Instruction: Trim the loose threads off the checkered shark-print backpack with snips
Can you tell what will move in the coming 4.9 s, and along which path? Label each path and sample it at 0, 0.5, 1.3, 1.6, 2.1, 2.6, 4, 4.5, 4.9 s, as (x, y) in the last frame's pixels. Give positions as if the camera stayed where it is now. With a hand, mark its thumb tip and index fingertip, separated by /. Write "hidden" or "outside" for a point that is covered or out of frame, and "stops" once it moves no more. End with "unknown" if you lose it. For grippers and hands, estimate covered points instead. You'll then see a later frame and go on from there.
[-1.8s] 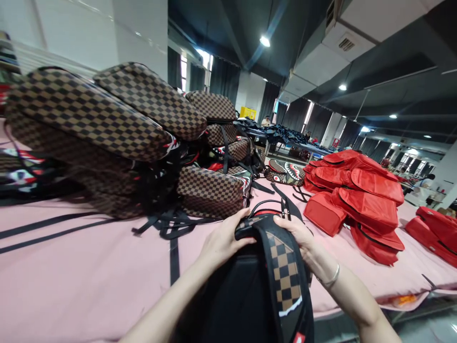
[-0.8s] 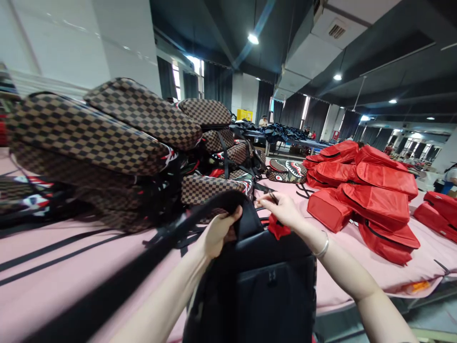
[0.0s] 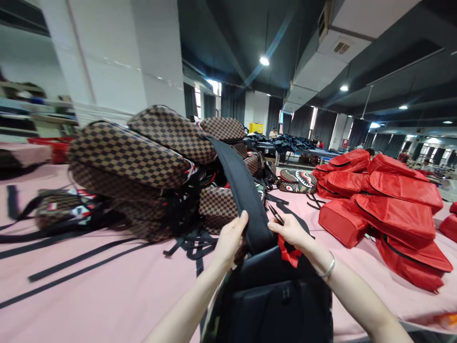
checkered backpack with black back panel: (270, 293) (263, 290) (273, 311) (275, 319) (271, 325) (272, 325) (275, 325) (279, 327) (280, 327)
black thread snips with red ribbon: (276, 216) (271, 223) (278, 216) (282, 215) (280, 213) (279, 211) (252, 277) (254, 277) (257, 276)
left hand: (249, 209)/(253, 217) (202, 138)/(200, 142) (247, 209)/(251, 212) (246, 246)/(251, 239) (229, 284)/(235, 270) (232, 293)/(234, 288) (238, 291)/(240, 287) (231, 292)/(230, 290) (240, 285)/(240, 283)
right hand: (268, 225)/(271, 231) (262, 233)/(268, 239) (269, 226)/(278, 232) (273, 222)/(280, 227) (271, 222)/(276, 222) (273, 217)/(277, 221) (251, 282)/(254, 280) (252, 281)/(256, 279) (255, 279)/(257, 277)

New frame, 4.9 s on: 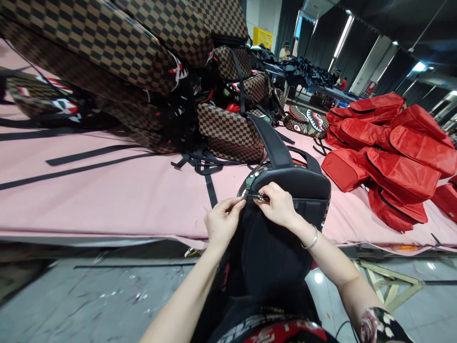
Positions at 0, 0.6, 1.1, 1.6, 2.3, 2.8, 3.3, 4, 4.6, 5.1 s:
checkered backpack with black back panel: (277, 236) (278, 237) (277, 237) (277, 238) (275, 235) (274, 232) (275, 228) (277, 225) (278, 222) (276, 220)
black thread snips with red ribbon: (258, 197) (255, 204) (251, 200) (248, 200) (248, 198) (284, 197) (283, 201) (281, 197) (288, 190) (285, 187)
left hand: (242, 201)/(241, 199) (240, 200)/(241, 199) (239, 200)/(241, 200) (239, 200)/(241, 199) (240, 200)/(242, 199) (241, 198)/(240, 195) (247, 194)/(248, 195) (240, 205)/(232, 189) (242, 254)/(252, 248) (244, 242)/(244, 237)
right hand: (256, 199)/(259, 198) (258, 210)/(263, 208) (256, 204)/(261, 210) (256, 203)/(258, 209) (256, 203)/(258, 208) (279, 198)/(281, 194) (283, 201)/(282, 200) (280, 196)/(279, 196) (288, 189)/(288, 190) (285, 187)/(286, 188)

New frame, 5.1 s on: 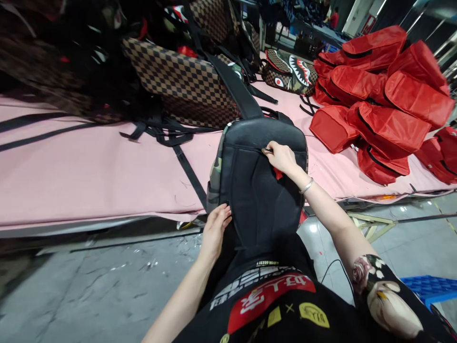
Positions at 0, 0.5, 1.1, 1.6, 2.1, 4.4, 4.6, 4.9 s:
checkered backpack with black back panel: (260, 186) (255, 188) (256, 184) (262, 201) (259, 199) (238, 188) (237, 189) (235, 194)
black thread snips with red ribbon: (266, 151) (263, 153) (259, 154) (255, 159) (256, 164) (256, 167) (251, 168) (252, 173)
left hand: (226, 210)/(227, 205) (237, 236)/(238, 235) (241, 228)/(235, 228) (230, 221)/(239, 225) (227, 225)/(238, 231) unknown
right hand: (265, 150)/(267, 151) (267, 153)/(269, 152) (268, 156)/(267, 148) (258, 160)/(262, 157) (255, 163)/(261, 159) (263, 168)/(257, 167) (261, 169)/(255, 168) (256, 174)/(252, 171)

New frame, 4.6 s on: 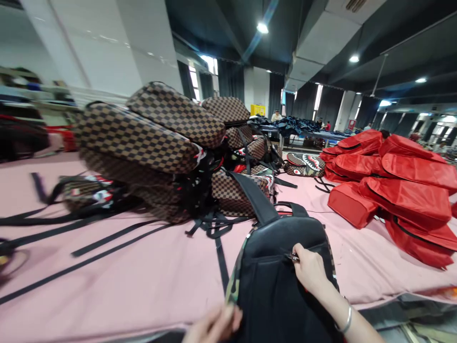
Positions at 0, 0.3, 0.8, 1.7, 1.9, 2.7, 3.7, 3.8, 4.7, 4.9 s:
checkered backpack with black back panel: (282, 284) (282, 291) (281, 303) (282, 290) (282, 290) (280, 289) (281, 285) stops
black thread snips with red ribbon: (293, 257) (294, 263) (291, 277) (287, 306) (286, 307) (289, 301) (291, 329) (291, 330) (292, 313) (294, 313)

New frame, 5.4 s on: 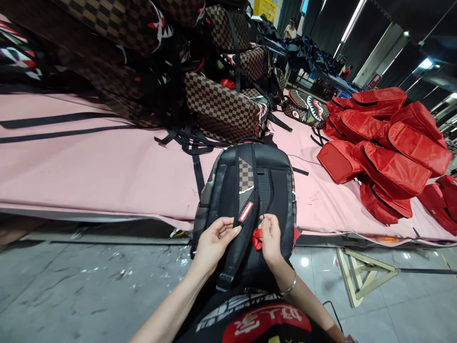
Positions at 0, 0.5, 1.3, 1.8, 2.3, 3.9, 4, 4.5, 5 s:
checkered backpack with black back panel: (246, 210) (246, 206) (246, 206) (246, 203) (246, 206) (246, 222) (246, 221) (252, 226) (254, 226)
black thread snips with red ribbon: (255, 222) (256, 215) (253, 212) (257, 210) (254, 210) (279, 177) (278, 178) (285, 184) (271, 171)
left hand: (243, 228)/(238, 224) (241, 219)/(237, 211) (231, 214)/(232, 217) (229, 220)/(231, 224) (205, 219)/(202, 216) (160, 225)/(158, 215) (195, 222)/(196, 212) (264, 187)/(259, 184) (262, 205)/(258, 208)

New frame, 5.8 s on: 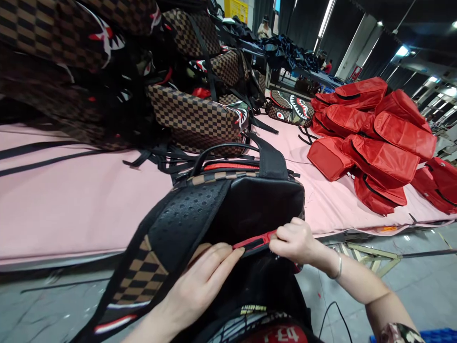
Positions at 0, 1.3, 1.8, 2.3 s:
checkered backpack with black back panel: (232, 243) (235, 250) (227, 256) (235, 254)
black thread snips with red ribbon: (274, 235) (251, 248) (261, 223) (261, 220)
left hand: (226, 265)/(241, 254) (238, 279)/(244, 282) (231, 274)/(240, 266) (244, 245)/(246, 254)
right hand: (276, 237)/(276, 246) (257, 235)/(270, 244) (260, 215)/(268, 233) (268, 213)/(267, 235)

